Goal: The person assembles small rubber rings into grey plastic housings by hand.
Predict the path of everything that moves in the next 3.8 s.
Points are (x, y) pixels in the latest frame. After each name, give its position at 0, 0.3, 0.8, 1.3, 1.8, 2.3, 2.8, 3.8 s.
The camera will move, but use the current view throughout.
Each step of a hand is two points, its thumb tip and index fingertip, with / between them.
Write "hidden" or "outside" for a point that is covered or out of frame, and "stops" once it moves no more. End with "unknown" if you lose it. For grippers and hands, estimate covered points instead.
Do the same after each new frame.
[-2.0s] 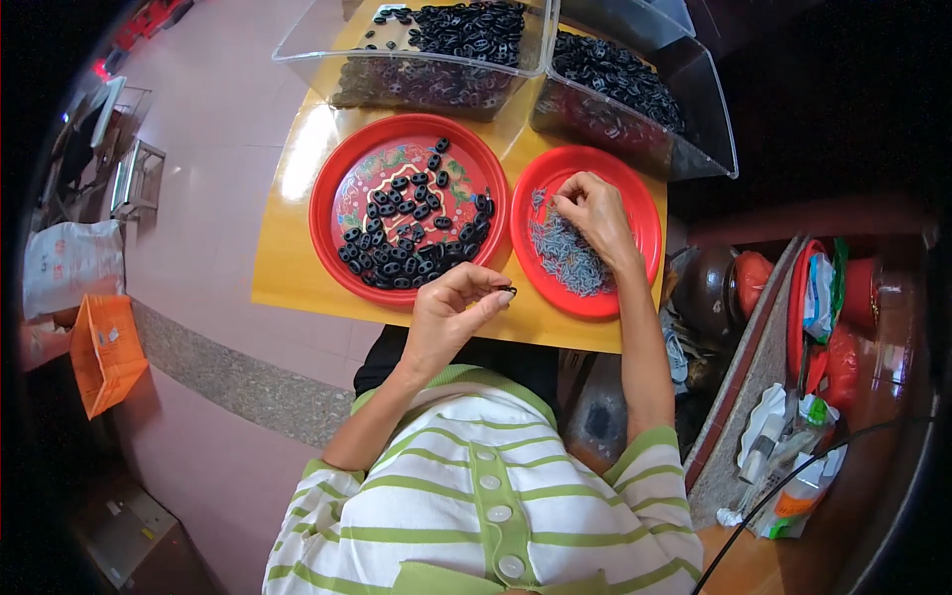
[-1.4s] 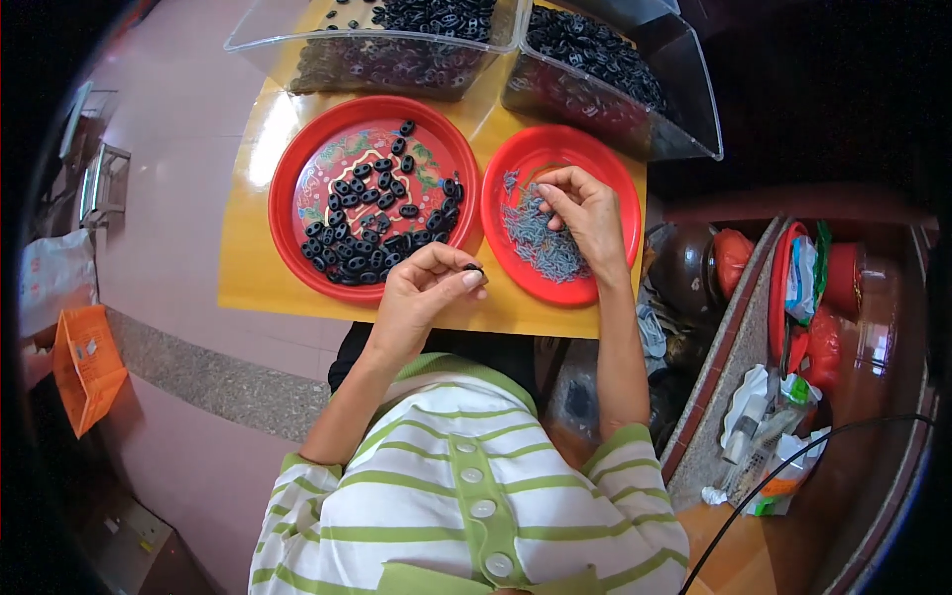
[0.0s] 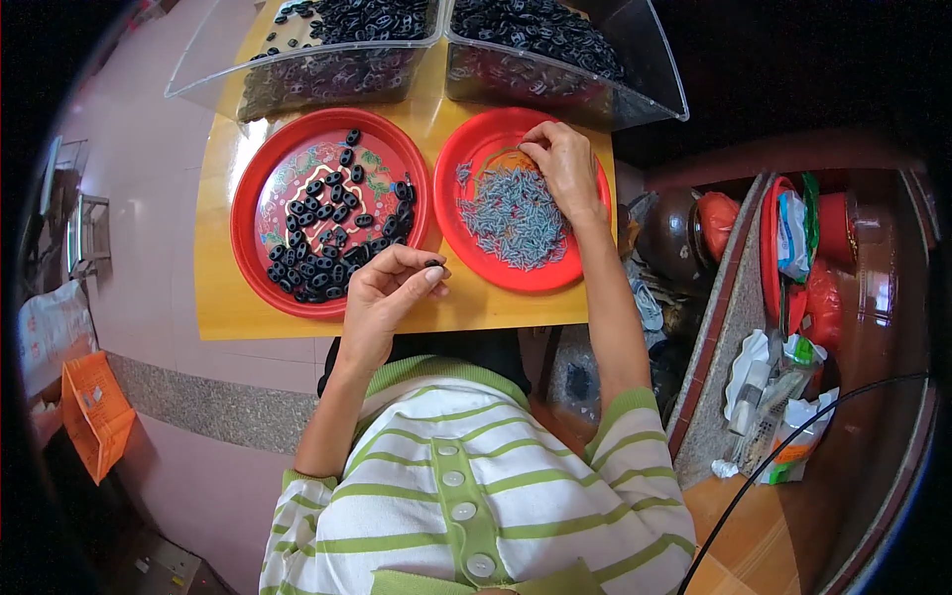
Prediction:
black oval plastic piece: (434, 265) (433, 265) (418, 267) (400, 280) (399, 282) (381, 298) (357, 287) (345, 278)
small grey pin: (503, 157) (499, 170) (492, 194) (406, 273) (401, 281) (385, 300) (364, 286) (353, 276)
left hand: (433, 272)/(436, 264) (428, 271)/(432, 263) (407, 272)/(424, 259) (388, 282)/(403, 272) (390, 286)/(403, 281) (374, 304)/(384, 296) (352, 292)/(359, 288) (339, 284)/(346, 273)
right hand: (527, 144)/(533, 139) (531, 145)/(539, 139) (505, 198)/(499, 191) (420, 273)/(412, 262) (412, 284)/(408, 277) (395, 299)/(389, 287) (378, 254)/(372, 245) (372, 241)/(368, 229)

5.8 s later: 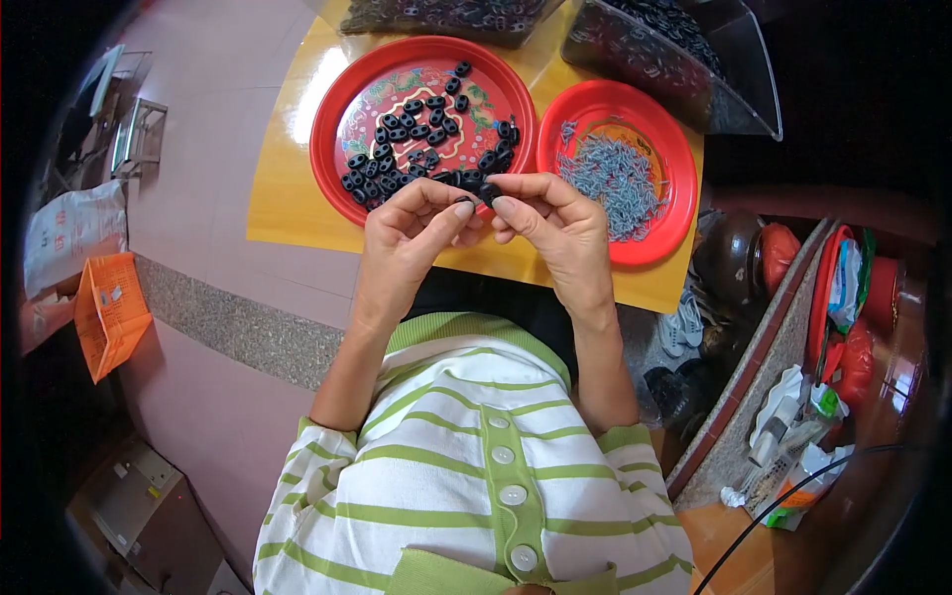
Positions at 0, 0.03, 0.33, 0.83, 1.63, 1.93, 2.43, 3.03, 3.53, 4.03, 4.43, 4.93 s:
black oval plastic piece: (464, 202) (464, 202) (460, 198) (466, 197) (472, 194) (470, 198) (468, 188) (473, 185) (482, 198) (479, 204) (480, 218) (709, 64)
black oval plastic piece: (489, 193) (489, 193) (486, 190) (487, 189) (480, 187) (475, 194) (472, 186) (476, 184) (484, 196) (480, 202) (481, 217) (709, 62)
left hand: (465, 207)/(469, 201) (464, 206)/(469, 201) (459, 202)/(464, 197) (464, 200)/(471, 194) (461, 199)/(473, 186) (461, 204)/(474, 191) (449, 190)/(466, 186) (457, 193)/(470, 185) (470, 208)/(475, 176) (466, 210)/(469, 186) (465, 221)/(468, 203) (403, 165)/(404, 148)
right hand: (506, 204)/(497, 182) (506, 204)/(497, 181) (502, 200)/(495, 177) (502, 199)/(493, 179) (498, 195)/(489, 180) (488, 203)/(480, 188) (484, 201)/(483, 174) (477, 209)/(488, 176) (486, 219)/(495, 193) (485, 223)/(492, 202) (481, 232)/(484, 220) (708, 75)/(718, 63)

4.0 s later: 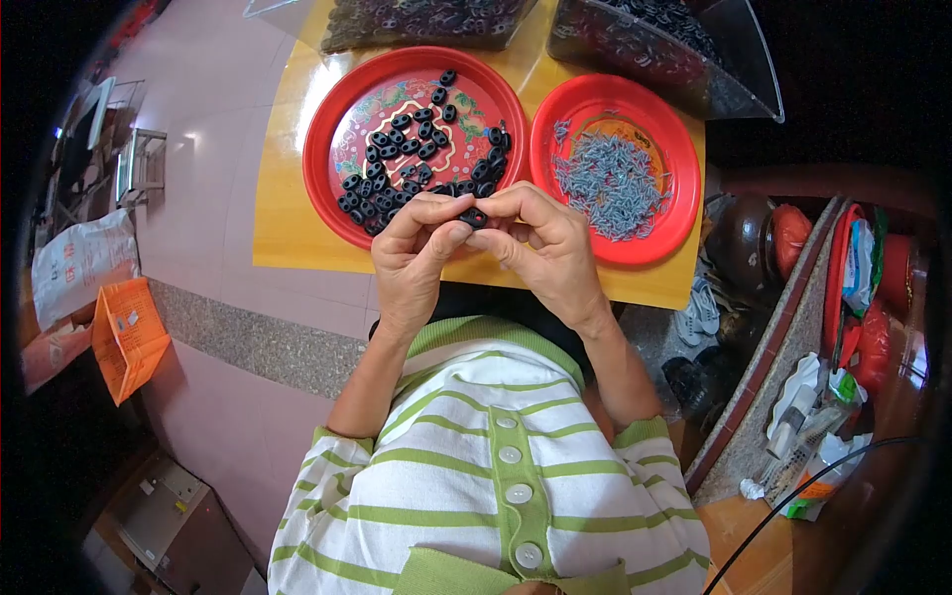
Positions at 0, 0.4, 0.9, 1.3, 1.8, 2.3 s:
black oval plastic piece: (472, 219) (475, 232) (699, 48) hidden hidden hidden
black oval plastic piece: (473, 217) (476, 231) (699, 47) hidden hidden hidden
left hand: (460, 226)/(460, 202) (460, 236)/(462, 218) (395, 184)/(394, 166) (423, 178)/(412, 166) (431, 178)/(424, 166) (467, 219)/(475, 201)
right hand: (479, 238)/(485, 215) (476, 246)/(479, 234) (699, 60)/(709, 46) (710, 65)/(714, 55) (627, 135)/(628, 129) (622, 114)/(626, 109)

